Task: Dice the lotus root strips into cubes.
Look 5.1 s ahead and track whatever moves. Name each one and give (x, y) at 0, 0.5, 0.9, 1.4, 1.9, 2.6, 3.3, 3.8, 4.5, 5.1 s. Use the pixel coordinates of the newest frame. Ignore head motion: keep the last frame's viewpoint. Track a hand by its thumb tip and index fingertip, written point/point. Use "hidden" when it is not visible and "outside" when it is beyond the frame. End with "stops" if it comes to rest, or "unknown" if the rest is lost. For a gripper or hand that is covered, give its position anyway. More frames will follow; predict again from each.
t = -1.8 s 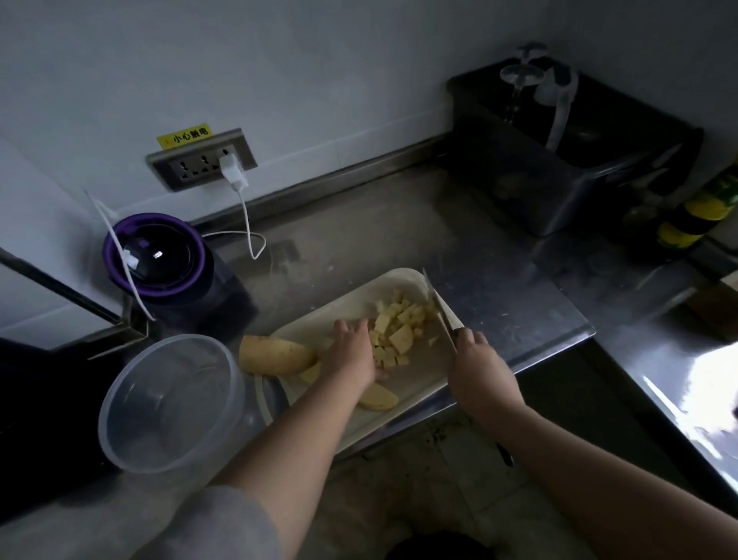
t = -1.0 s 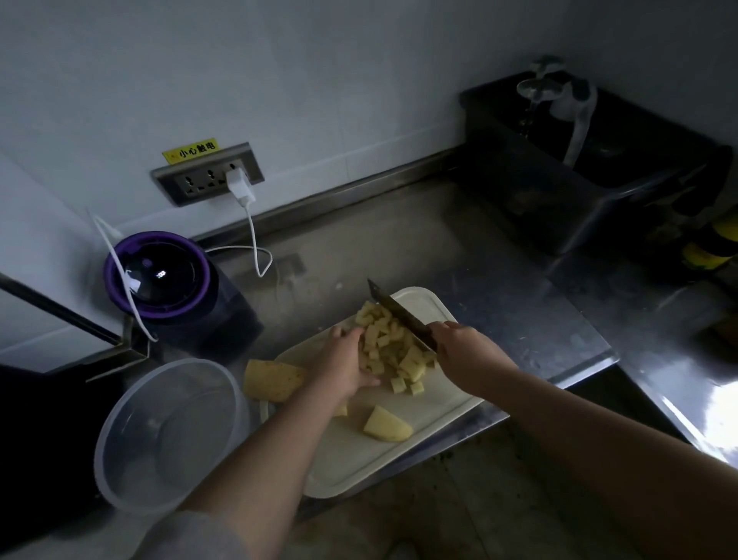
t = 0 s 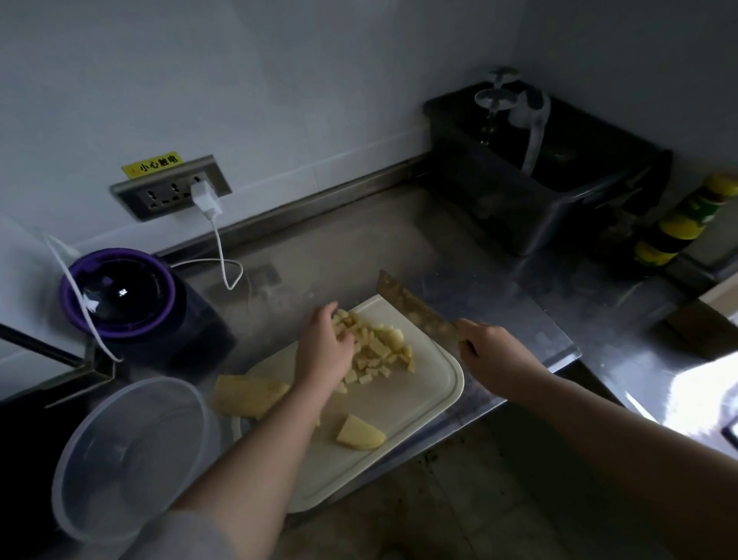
kitchen cleaver: (420, 312) (416, 312) (393, 355) (394, 389) (374, 370) (376, 384) (365, 392) (364, 380) (353, 401) (352, 396)
tapered yellow vegetable piece: (360, 433) (360, 433) (360, 433) (365, 441) (360, 443) (353, 401) (357, 404) (355, 405) stops
left hand: (349, 327)/(338, 298) (368, 324)/(371, 304) (347, 394)/(353, 369) (365, 442)/(374, 411) (356, 441)/(366, 410) (346, 408)/(344, 376) (339, 409)/(342, 386) (339, 430)/(342, 404) (345, 423)/(357, 401) (342, 452)/(358, 419)
right hand: (462, 335)/(445, 326) (458, 336)/(447, 340) (443, 370)/(424, 363) (447, 401)/(431, 400) (417, 381)/(399, 375) (420, 397)/(406, 396) (409, 413)/(395, 406) (417, 414)/(393, 384) (408, 442)/(384, 406) (402, 436)/(379, 405)

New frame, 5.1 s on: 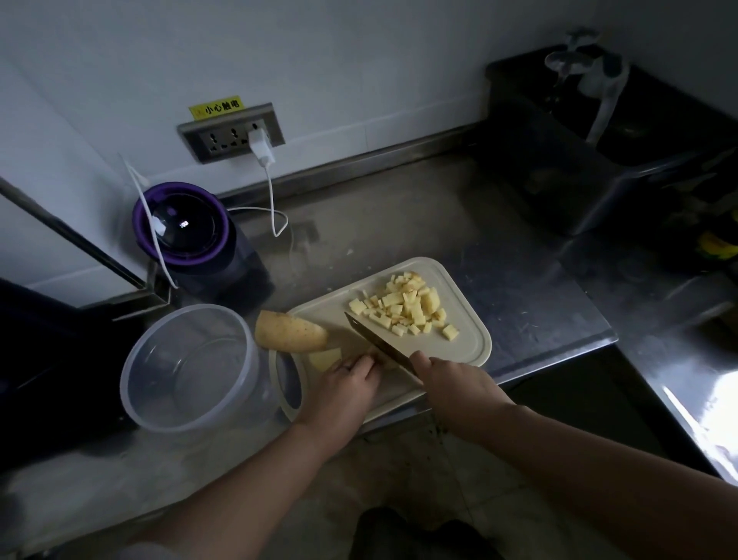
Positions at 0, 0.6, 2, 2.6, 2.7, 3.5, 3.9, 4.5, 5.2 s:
kitchen cleaver: (382, 344) (379, 348) (376, 353) (372, 352) (380, 342) (364, 388) (385, 348) (420, 357) (454, 297)
tapered yellow vegetable piece: (384, 359) (381, 359) (374, 361) (367, 361) (373, 356) (371, 359) (395, 338) (392, 343) (392, 353)
left hand: (366, 394)/(384, 367) (363, 420)/(378, 395) (362, 385)/(378, 358) (355, 383)/(370, 359) (352, 386)/(369, 359) (372, 366)/(383, 345) (396, 333)/(406, 328) (385, 343)/(402, 337) (386, 352)/(397, 337)
right hand: (426, 386)/(406, 356) (425, 391)/(405, 358) (417, 396)/(399, 363) (409, 395)/(397, 364) (418, 387)/(401, 353) (462, 421)/(427, 391) (445, 364)/(415, 336) (482, 368)/(454, 347) (505, 334)/(493, 322)

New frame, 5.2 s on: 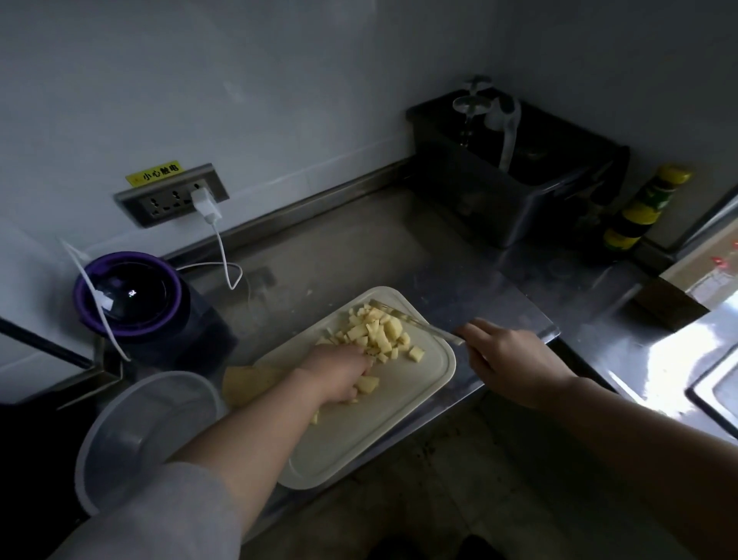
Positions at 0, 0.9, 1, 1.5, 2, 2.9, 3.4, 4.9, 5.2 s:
kitchen cleaver: (413, 321) (395, 331) (396, 332) (410, 328) (400, 364) (419, 388) (406, 389) (391, 387) (402, 372)
tapered yellow vegetable piece: (366, 384) (346, 396) (347, 396) (384, 390) (381, 390) (379, 387) (380, 390) (332, 379) (335, 377)
left hand: (360, 385)/(367, 368) (348, 395)/(349, 374) (348, 393)/(347, 375) (395, 389)/(378, 378) (380, 394)/(369, 378) (368, 384)/(370, 371) (384, 388)/(369, 382) (326, 389)/(337, 355) (328, 380)/(336, 361)
right hand: (464, 348)/(452, 338) (438, 351)/(421, 337) (440, 352)/(423, 338) (455, 352)/(437, 339) (445, 389)/(431, 379) (468, 414)/(444, 395) (461, 418)/(436, 395) (433, 409)/(418, 398) (440, 398)/(428, 388)

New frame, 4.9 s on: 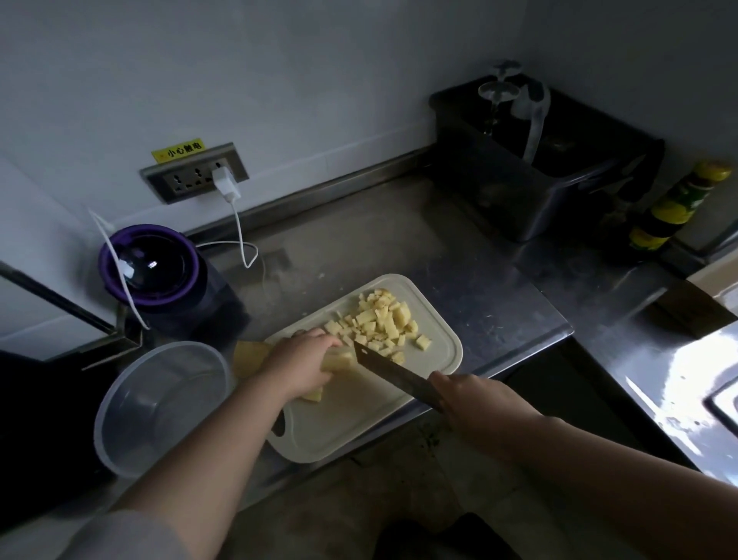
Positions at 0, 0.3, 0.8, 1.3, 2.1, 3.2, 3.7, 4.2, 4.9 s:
kitchen cleaver: (394, 372) (407, 358) (390, 366) (382, 369) (378, 360) (368, 369) (364, 372) (368, 360) (359, 383)
tapered yellow vegetable piece: (338, 360) (341, 359) (362, 375) (363, 374) (357, 372) (355, 378) stops
left hand: (332, 370)/(344, 338) (333, 361)/(343, 344) (357, 381)/(355, 358) (353, 378)/(350, 361) (347, 362)/(345, 361) (360, 375)/(350, 361) (349, 377)/(349, 364) (352, 379)/(346, 361) (347, 386)/(340, 371)
right hand: (435, 396)/(421, 385) (442, 387)/(432, 376) (428, 397)/(416, 382) (416, 411)/(403, 386) (413, 400)/(400, 375) (410, 405)/(394, 379) (407, 413)/(388, 382) (410, 398)/(394, 378) (401, 427)/(385, 391)

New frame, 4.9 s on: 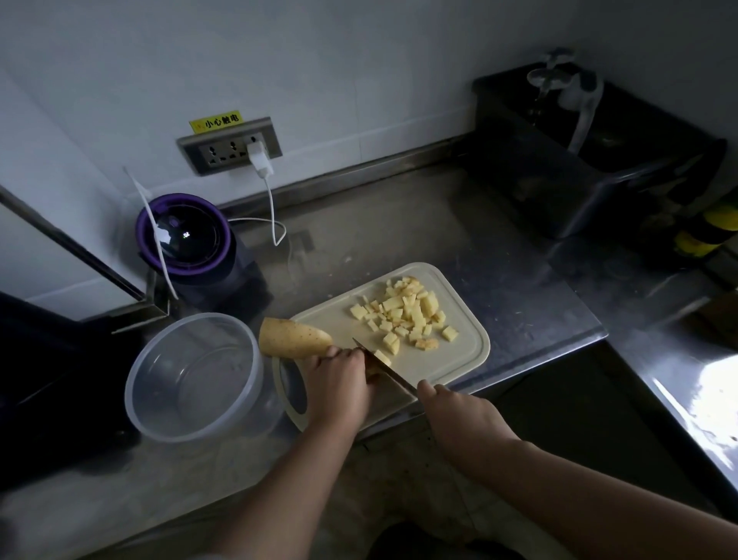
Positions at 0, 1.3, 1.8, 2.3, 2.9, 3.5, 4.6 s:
kitchen cleaver: (385, 368) (397, 356) (402, 359) (397, 363) (400, 353) (394, 355) (385, 362)
short yellow vegetable slab: hidden (336, 367) (371, 375) (365, 379) (367, 362) (371, 363) (376, 368)
left hand: (371, 370)/(364, 355) (326, 370)/(338, 335) (367, 380)/(382, 341) (364, 378)/(353, 365) (366, 367)/(365, 339) (377, 364)/(362, 342) (362, 367)/(363, 347)
right hand: (425, 415)/(411, 378) (433, 394)/(419, 364) (435, 401)/(424, 369) (428, 398)/(419, 373) (433, 385)/(422, 356) (424, 388)/(413, 361) (424, 403)/(404, 368)

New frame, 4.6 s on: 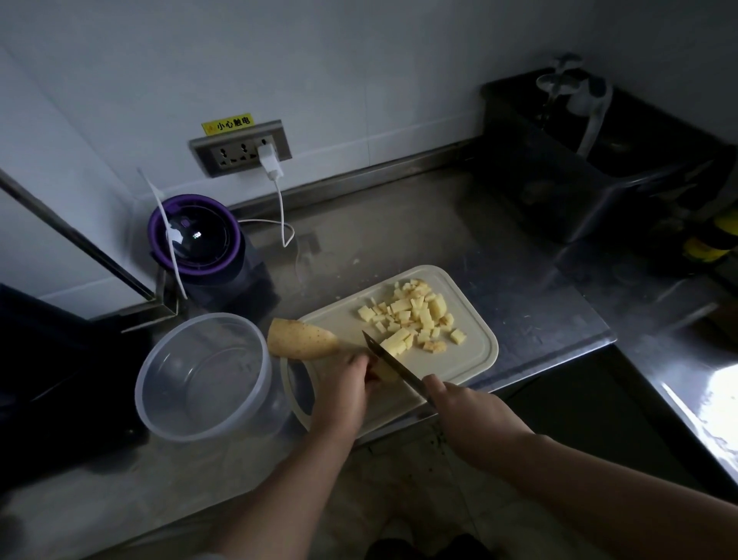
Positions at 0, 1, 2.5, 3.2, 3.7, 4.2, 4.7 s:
kitchen cleaver: (394, 364) (386, 360) (384, 362) (380, 364) (377, 359) (384, 365) (394, 356)
left hand: (370, 369)/(372, 349) (369, 400)/(379, 390) (360, 406)/(377, 388) (361, 405)/(376, 385) (357, 403)/(372, 388) (366, 379)/(357, 344) (375, 368)/(369, 354)
right hand: (433, 405)/(413, 370) (431, 404)/(411, 363) (424, 412)/(409, 370) (418, 418)/(403, 377) (415, 412)/(399, 371) (414, 408)/(405, 373) (436, 400)/(418, 365)

